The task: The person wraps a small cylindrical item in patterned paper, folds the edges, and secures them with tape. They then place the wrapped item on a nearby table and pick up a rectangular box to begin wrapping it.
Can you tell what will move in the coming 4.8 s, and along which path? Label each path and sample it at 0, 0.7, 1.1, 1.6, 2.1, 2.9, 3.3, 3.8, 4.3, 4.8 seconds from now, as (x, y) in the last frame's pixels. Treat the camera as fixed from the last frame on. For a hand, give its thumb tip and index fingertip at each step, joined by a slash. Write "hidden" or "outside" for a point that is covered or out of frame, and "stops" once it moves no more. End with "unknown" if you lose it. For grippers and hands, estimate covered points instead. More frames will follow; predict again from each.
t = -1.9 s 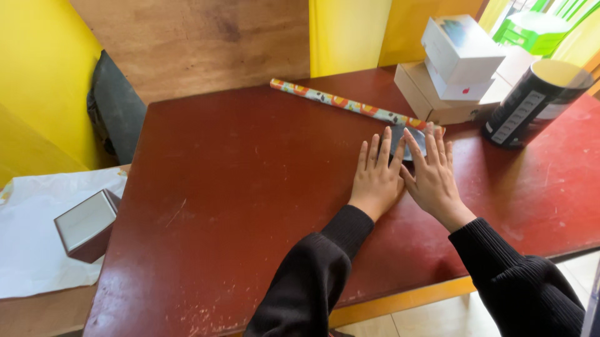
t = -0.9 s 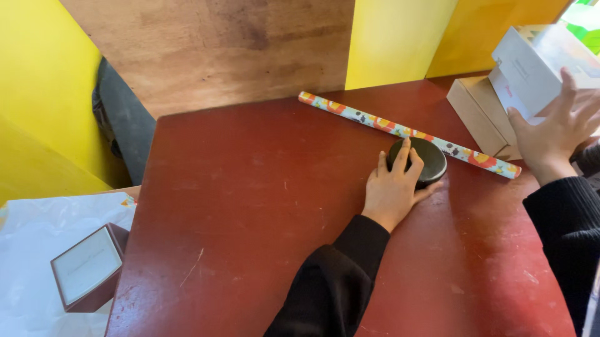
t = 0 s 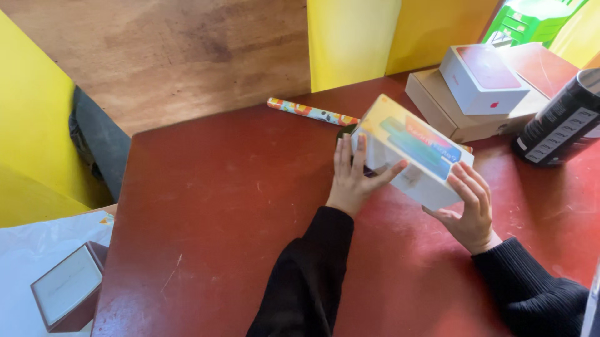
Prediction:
white Redmi phone box: (411, 153) (352, 237) (337, 289) (343, 302) (348, 290) (324, 287) outside outside outside outside
left hand: (381, 163)/(403, 157) (313, 218)/(330, 224) (329, 279)/(309, 253) (305, 284)/(274, 258) (300, 274)/(280, 251) (307, 283)/(294, 255) outside/(210, 325) outside outside outside
right hand: (425, 199)/(453, 176) (390, 250)/(391, 228) (375, 275)/(367, 241) (381, 269)/(369, 242) (382, 264)/(376, 238) (354, 268)/(334, 199) (282, 311)/(273, 245) outside outside outside

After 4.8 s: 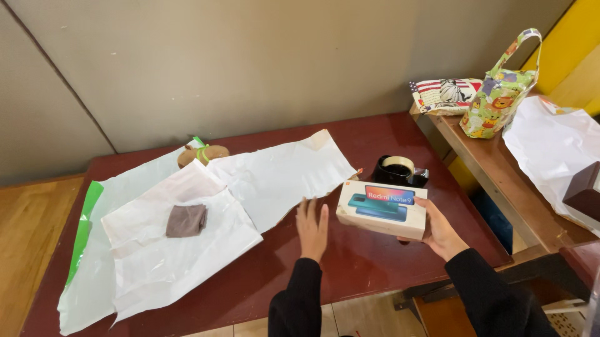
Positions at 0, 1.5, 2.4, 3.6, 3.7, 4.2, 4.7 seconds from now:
white Redmi phone box: (382, 209) (428, 202) (409, 260) (405, 257) (405, 257) (400, 257) (391, 254)
lion-print wrapping paper sheet with white back: (286, 178) (392, 133) (396, 211) stops
flag-print wrapping paper sheet: (178, 242) (178, 242) (273, 190) (278, 183) (276, 182) (213, 115) (233, 97)
left hand: (325, 210)/(313, 198) (348, 187)/(350, 178) (302, 214)/(314, 186) (284, 161)/(271, 149) (280, 158)/(267, 148) (206, 103)/(190, 102) (214, 111)/(192, 89)
right hand: (420, 198)/(404, 202) (477, 202)/(447, 197) (447, 256)/(425, 258) (444, 260)/(423, 260) (443, 260)/(423, 259) (438, 255)/(421, 255) (429, 252)/(412, 252)

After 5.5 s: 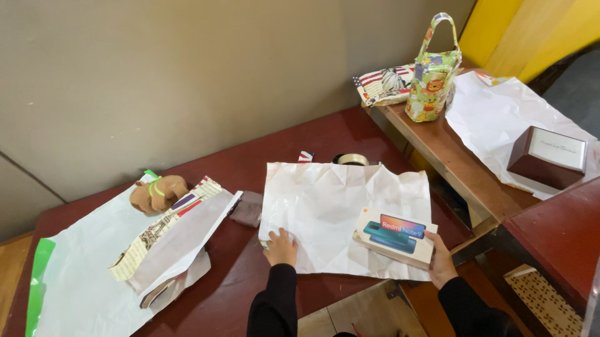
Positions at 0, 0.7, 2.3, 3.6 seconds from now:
white Redmi phone box: (395, 238) (397, 228) outside outside
lion-print wrapping paper sheet with white back: (342, 217) (342, 214) outside outside
left hand: (295, 242)/(282, 234) (284, 241)/(281, 233) (525, 232)/(549, 221) outside
right hand: (428, 233)/(417, 234) (432, 221)/(424, 224) outside outside

